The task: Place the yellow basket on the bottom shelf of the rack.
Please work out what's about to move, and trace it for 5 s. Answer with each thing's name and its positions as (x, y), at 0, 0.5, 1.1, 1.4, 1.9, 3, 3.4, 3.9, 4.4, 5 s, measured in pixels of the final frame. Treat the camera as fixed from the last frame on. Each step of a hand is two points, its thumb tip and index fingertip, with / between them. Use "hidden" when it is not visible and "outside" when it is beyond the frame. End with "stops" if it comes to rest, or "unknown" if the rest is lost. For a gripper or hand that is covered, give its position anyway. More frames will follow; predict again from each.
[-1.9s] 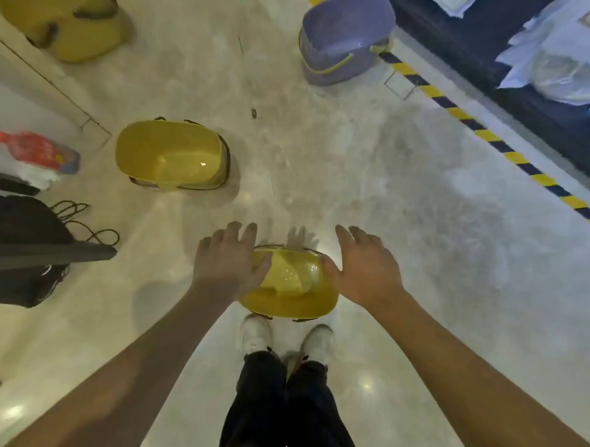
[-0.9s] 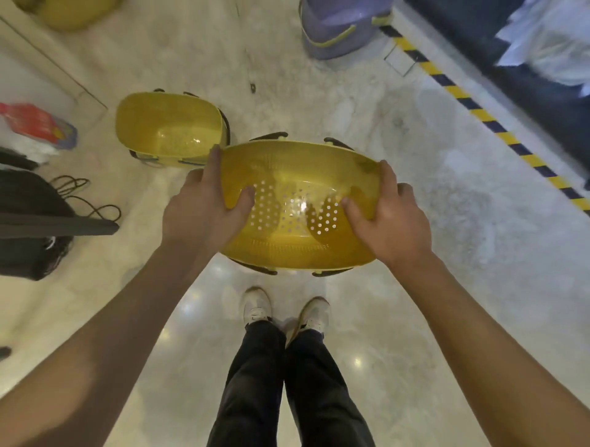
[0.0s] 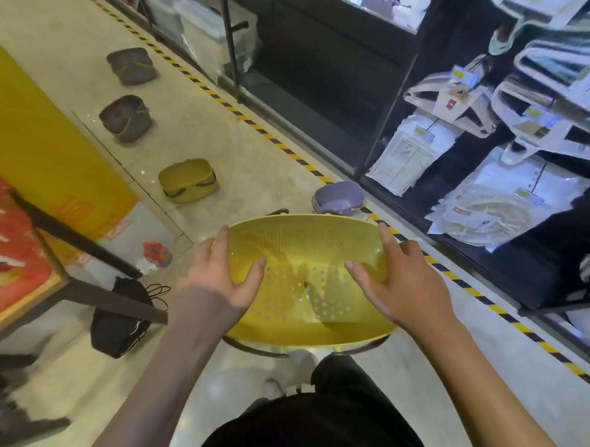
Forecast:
yellow plastic basket: (306, 281) (322, 155) (288, 62) (268, 21) outside (283, 94) (285, 129) (289, 132) stops
left hand: (263, 256)/(226, 224) (289, 144)/(246, 123) (264, 44)/(228, 45) (244, 6)/(213, 6) outside (279, 82)/(277, 74) (279, 123)/(278, 113) (283, 123)/(281, 119) (285, 68)/(288, 67) outside
right hand: (350, 263)/(382, 223) (350, 139)/(370, 112) (309, 54)/(324, 38) (288, 14)/(301, 0) outside (292, 95)/(310, 99) (295, 132)/(306, 132) (300, 133)/(307, 134) (295, 67)/(305, 74) outside

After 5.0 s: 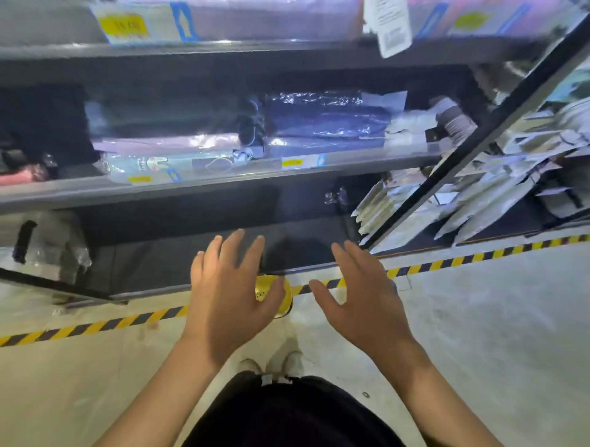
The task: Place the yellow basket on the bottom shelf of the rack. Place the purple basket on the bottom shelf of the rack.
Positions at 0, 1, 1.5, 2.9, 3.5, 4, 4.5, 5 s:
purple plastic basket: (375, 302) (375, 302) (375, 302) (466, 312) (523, 306) (476, 283) (319, 285) (243, 294)
left hand: (277, 277)/(259, 245) (472, 305)/(474, 272) (450, 295)/(455, 275) (468, 279)/(469, 252) (532, 256)/(522, 207) (462, 247)/(423, 196) (277, 283)/(224, 253) (199, 284)/(160, 264)
right hand: (313, 279)/(335, 247) (504, 373)/(543, 381) (469, 326)/(490, 334) (507, 337)/(543, 358) outside (562, 291)/outside (373, 266)/(392, 225) (265, 275)/(291, 247)

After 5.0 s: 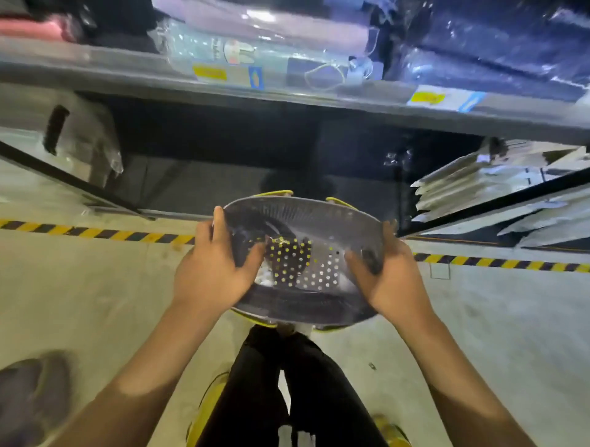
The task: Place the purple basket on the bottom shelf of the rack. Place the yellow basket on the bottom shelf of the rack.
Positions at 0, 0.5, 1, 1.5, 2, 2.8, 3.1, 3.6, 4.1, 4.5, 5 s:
purple plastic basket: (302, 261) (291, 251) stops
yellow plastic basket: (394, 433) (394, 433) (394, 433) (394, 433) (394, 433) (394, 433) (394, 433) (394, 433) (394, 433) outside outside
left hand: (261, 242)/(214, 203) (269, 246)/(248, 227) (274, 250)/(259, 235) (286, 255)/(272, 243) (304, 285)/(281, 242) outside outside outside outside outside outside
right hand: (347, 250)/(379, 220) (318, 250)/(332, 233) (312, 256)/(316, 239) (328, 248)/(337, 236) (438, 307)/(451, 265) outside outside outside outside outside outside

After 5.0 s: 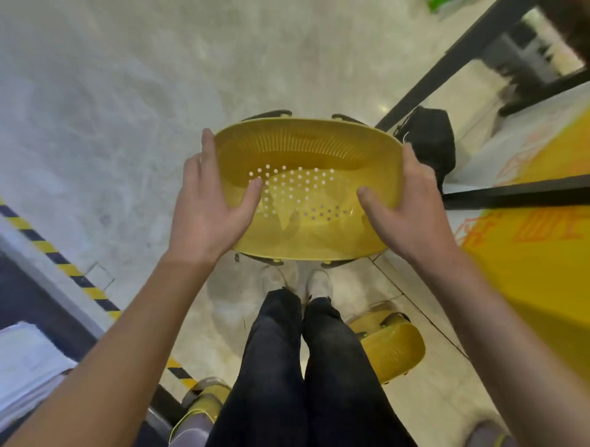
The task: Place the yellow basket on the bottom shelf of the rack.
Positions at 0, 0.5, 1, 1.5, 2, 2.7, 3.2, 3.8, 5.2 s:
yellow plastic basket: (309, 189) (247, 231) (61, 211) outside outside outside outside outside outside

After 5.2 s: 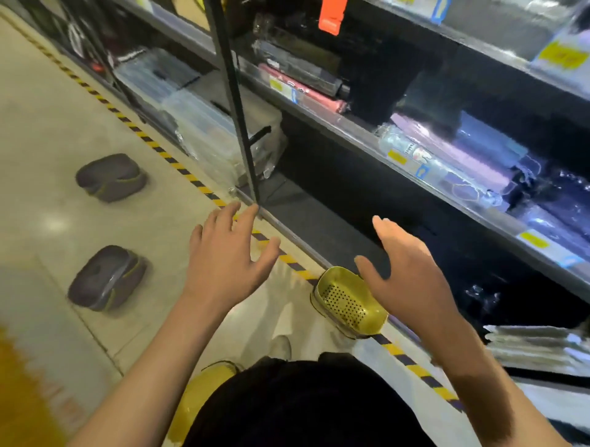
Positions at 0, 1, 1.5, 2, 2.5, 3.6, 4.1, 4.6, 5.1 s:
yellow plastic basket: (198, 398) (198, 398) (198, 398) (198, 398) (202, 401) outside (253, 446) (354, 350) (363, 303)
left hand: (274, 238)/(254, 208) outside outside (152, 446)/(130, 443) (174, 417)/(152, 425) outside outside/(113, 421) (345, 335)/(312, 283) (359, 289)/(347, 266)
right hand: (357, 256)/(376, 215) outside/(174, 404) outside/(151, 442) (204, 415)/(206, 384) (212, 387)/(224, 365) outside/(71, 431) outside/(346, 420) (420, 385)/(463, 350) (400, 322)/(431, 315)

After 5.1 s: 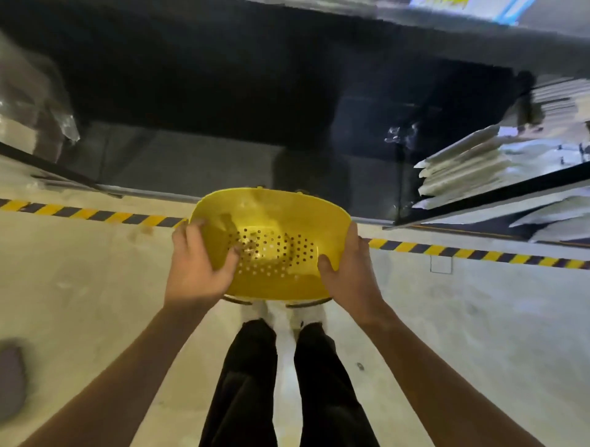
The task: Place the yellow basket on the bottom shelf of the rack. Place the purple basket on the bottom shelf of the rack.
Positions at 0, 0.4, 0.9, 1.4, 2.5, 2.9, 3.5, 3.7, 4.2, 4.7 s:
yellow plastic basket: (272, 244) (264, 228) (270, 226) (270, 226) (270, 226) hidden hidden hidden hidden hidden
left hand: (238, 248)/(206, 222) (256, 238)/(226, 212) (248, 230)/(223, 202) (139, 319)/(94, 274) unknown
right hand: (318, 252)/(351, 217) (295, 241)/(319, 215) (312, 238)/(318, 221) (316, 290)/(318, 208) outside unknown

